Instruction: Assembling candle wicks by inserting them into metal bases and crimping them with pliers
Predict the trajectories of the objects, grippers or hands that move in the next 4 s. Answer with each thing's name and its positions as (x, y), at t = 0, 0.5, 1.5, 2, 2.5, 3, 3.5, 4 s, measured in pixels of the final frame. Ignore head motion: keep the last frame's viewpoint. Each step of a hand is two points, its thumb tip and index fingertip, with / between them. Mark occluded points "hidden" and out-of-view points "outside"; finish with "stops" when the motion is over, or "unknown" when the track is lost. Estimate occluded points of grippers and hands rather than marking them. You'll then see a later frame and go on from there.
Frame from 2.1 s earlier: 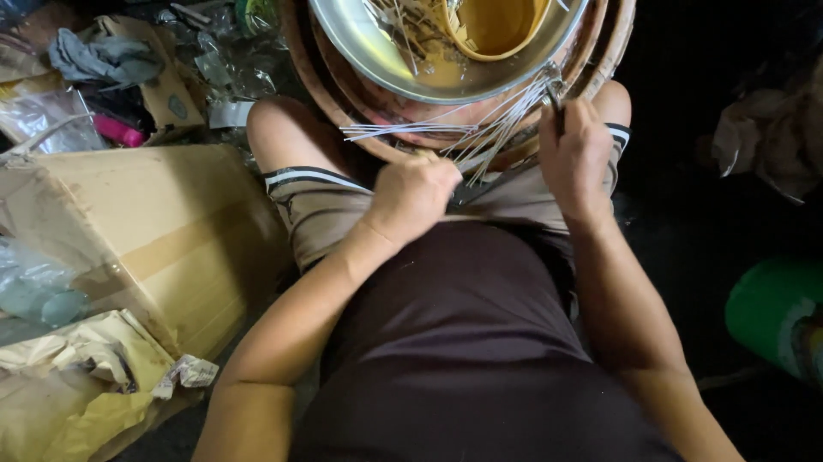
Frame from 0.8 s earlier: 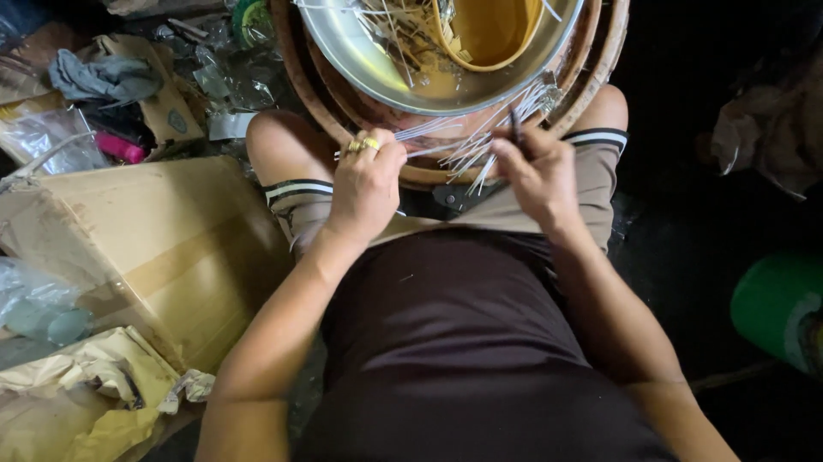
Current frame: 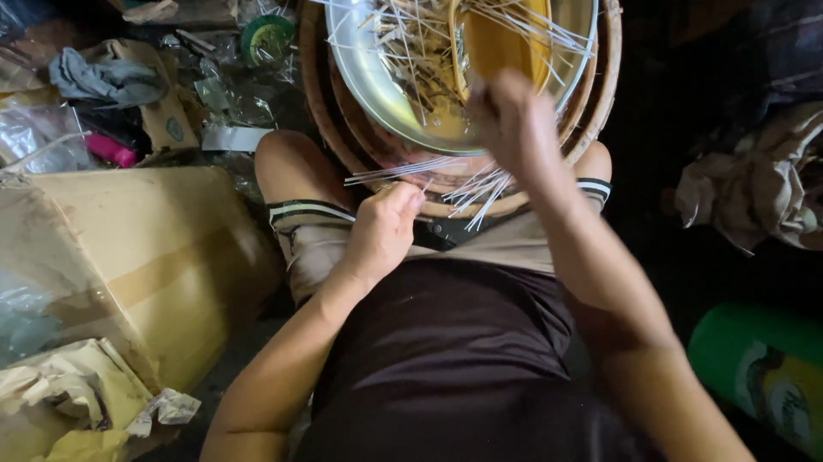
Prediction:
dark metal pliers: (478, 92) (459, 45) (466, 195) (466, 216) (467, 210) (504, 195) (517, 183) (504, 193)
white candle wick: (423, 187) (405, 206) (420, 194) (416, 194) (428, 203) (440, 212) (462, 204) (362, 233)
left hand: (418, 196)/(419, 201) (401, 212)/(397, 221) (463, 188)/(462, 214) (465, 200)/(461, 211) (451, 194)/(451, 190) (472, 225)/(470, 214) (464, 206)/(467, 212) (463, 211)/(472, 199)
right hand: (480, 93)/(486, 115) (485, 72)/(484, 71) (465, 217)/(468, 196) (455, 231)/(454, 255) (456, 228)/(452, 244) (467, 214)/(467, 215) (481, 198)/(480, 207) (475, 207)/(476, 214)

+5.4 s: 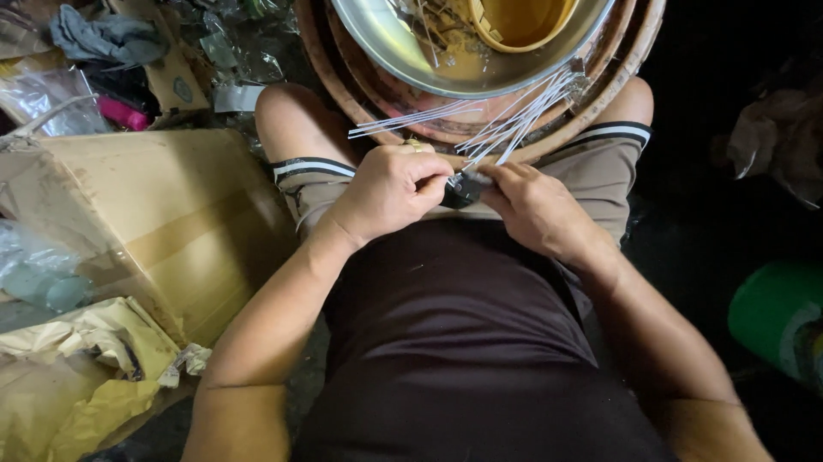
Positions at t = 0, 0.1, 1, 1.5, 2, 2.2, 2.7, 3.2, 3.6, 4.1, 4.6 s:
dark metal pliers: (478, 181) (471, 188) (460, 189) (480, 173) (550, 129) (585, 82) outside outside outside outside outside
white candle wick: (450, 181) (451, 184) (448, 186) (450, 170) (498, 160) (524, 116) hidden hidden hidden hidden hidden
left hand: (443, 172)/(449, 179) (444, 175)/(447, 182) (446, 176)/(448, 185) (444, 166)/(449, 167) (470, 181)/(478, 182) (472, 164)/(472, 158) (432, 150)/(425, 157) (393, 171)/(391, 168) stops
right hand: (481, 195)/(481, 169) (478, 201)/(480, 171) (465, 200)/(482, 193) (486, 189)/(496, 182) (539, 131)/(551, 141) (576, 92)/(591, 94) (527, 12)/(548, 27) outside outside outside outside

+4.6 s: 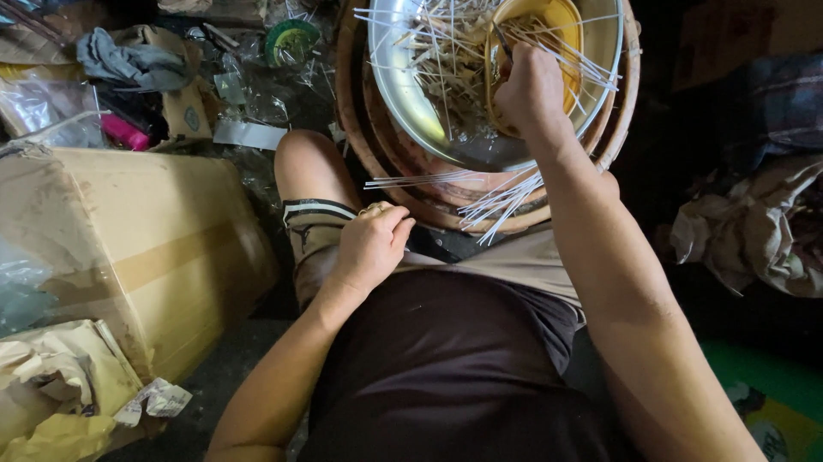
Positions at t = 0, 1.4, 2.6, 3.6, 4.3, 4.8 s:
dark metal pliers: (503, 45) (566, 116) (492, 226) (544, 230) (558, 208) (548, 211)
white candle wick: hidden hidden hidden (379, 184) (393, 192) (428, 209)
left hand: (410, 221)/(407, 219) (499, 169)/(498, 180) (484, 218)/(484, 213) (446, 181)/(442, 183) (450, 196)/(454, 207) (454, 207)/(456, 218)
right hand: (522, 85)/(518, 76) (495, 151)/(523, 131) (477, 238)/(479, 273) (513, 237)/(510, 239) (526, 216)/(524, 221) (519, 219)/(516, 223)

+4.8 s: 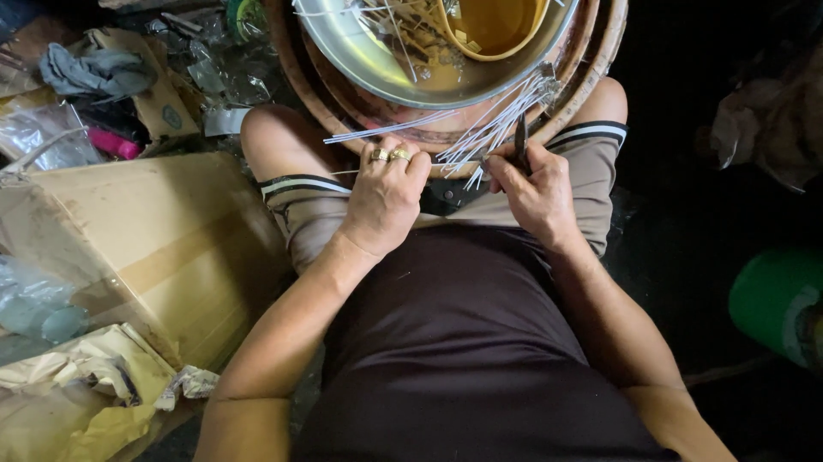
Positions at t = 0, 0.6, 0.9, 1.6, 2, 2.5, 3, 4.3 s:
dark metal pliers: (521, 144) (487, 169) (478, 177) (488, 170) (471, 181) (456, 204) (450, 199) (503, 147)
white candle wick: (386, 168) (350, 213) (453, 182) (351, 211) (443, 197) (441, 208) (440, 198) (467, 170)
left hand: (413, 160)/(418, 172) (449, 183)/(456, 176) (455, 188)/(457, 185) (447, 189)/(448, 197) (436, 185)/(439, 196) (434, 196)/(437, 207) (431, 187)/(433, 199) (446, 184)/(449, 187)
right hand: (490, 159)/(487, 165) (469, 177)/(467, 174) (465, 184)/(465, 181) (462, 185)/(464, 200) (465, 195)/(475, 186) (467, 218)/(476, 202) (459, 208)/(475, 199) (495, 155)/(508, 155)

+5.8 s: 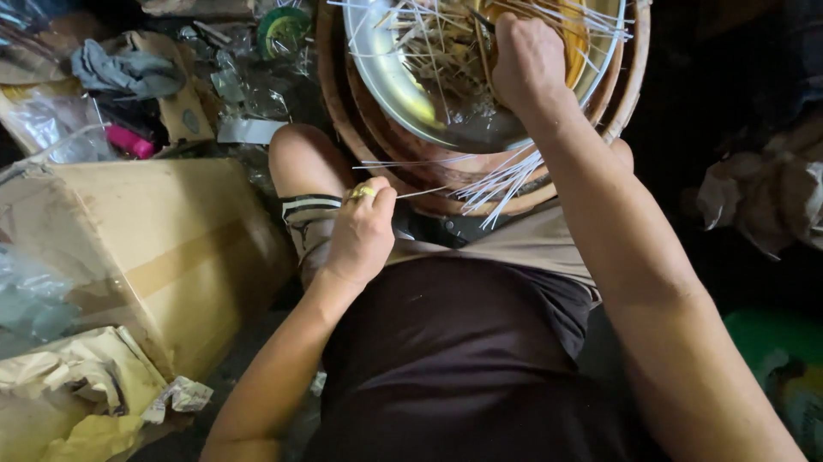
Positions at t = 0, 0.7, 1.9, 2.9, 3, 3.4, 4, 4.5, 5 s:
dark metal pliers: (484, 23) (552, 125) (479, 208) (532, 177) (547, 175) (537, 183) (510, 216) (508, 216) (501, 215)
white candle wick: (419, 193) (450, 181) (458, 202) (469, 204) (463, 209) (466, 210) (479, 221) (475, 229) (470, 222)
thin metal base strip: hidden (476, 130) (499, 225) (495, 197) (508, 189) (502, 199) (483, 221) (478, 226) (472, 232)
left hand: (376, 203)/(388, 207) (492, 170)/(494, 167) (468, 200)/(467, 191) (470, 204)/(474, 211) (467, 208)/(471, 211) (457, 215)/(457, 208) (474, 226)/(483, 224) (479, 235)/(469, 238) (464, 220)/(472, 229)
right hand: (523, 52)/(511, 47) (479, 165)/(506, 154) (464, 220)/(475, 258) (502, 192)/(497, 200) (512, 187)/(509, 195) (510, 195)/(508, 200) (491, 223)/(490, 228) (487, 230)/(484, 241) (489, 225)/(489, 240)

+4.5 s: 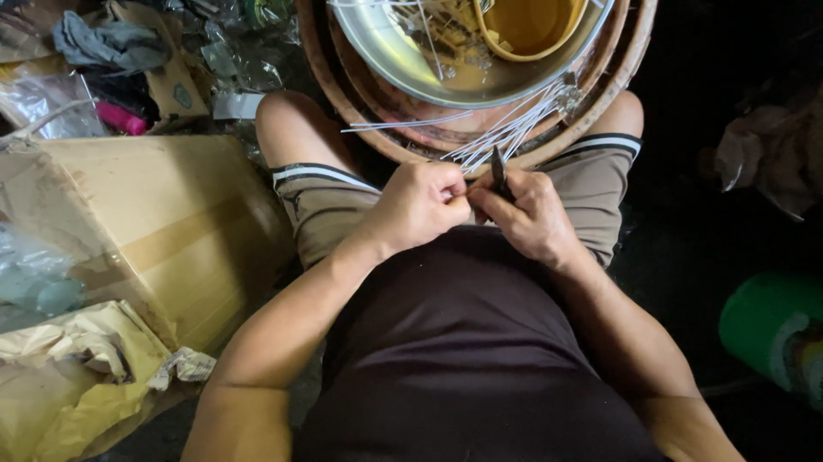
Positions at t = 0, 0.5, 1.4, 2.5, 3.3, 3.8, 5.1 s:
dark metal pliers: (499, 173) (493, 174) (458, 195) (592, 99) outside outside (476, 172)
white candle wick: (465, 190) (458, 181) (448, 191) hidden hidden hidden hidden
white candle wick: hidden hidden hidden (352, 132) (375, 147) (392, 125) (438, 125)
thin metal base strip: (467, 186) (461, 191) (452, 194) hidden hidden hidden hidden
left hand: (470, 196)/(460, 200) (452, 179)/(461, 189) (445, 183)/(448, 190) (419, 128)/(415, 128) (387, 150)/(397, 153) (410, 150)/(401, 143) (468, 148)/(467, 164)
right hand: (478, 190)/(474, 202) (480, 185)/(482, 202) (464, 207)/(482, 198) (585, 101)/(591, 86) outside outside (459, 189)/(457, 215)

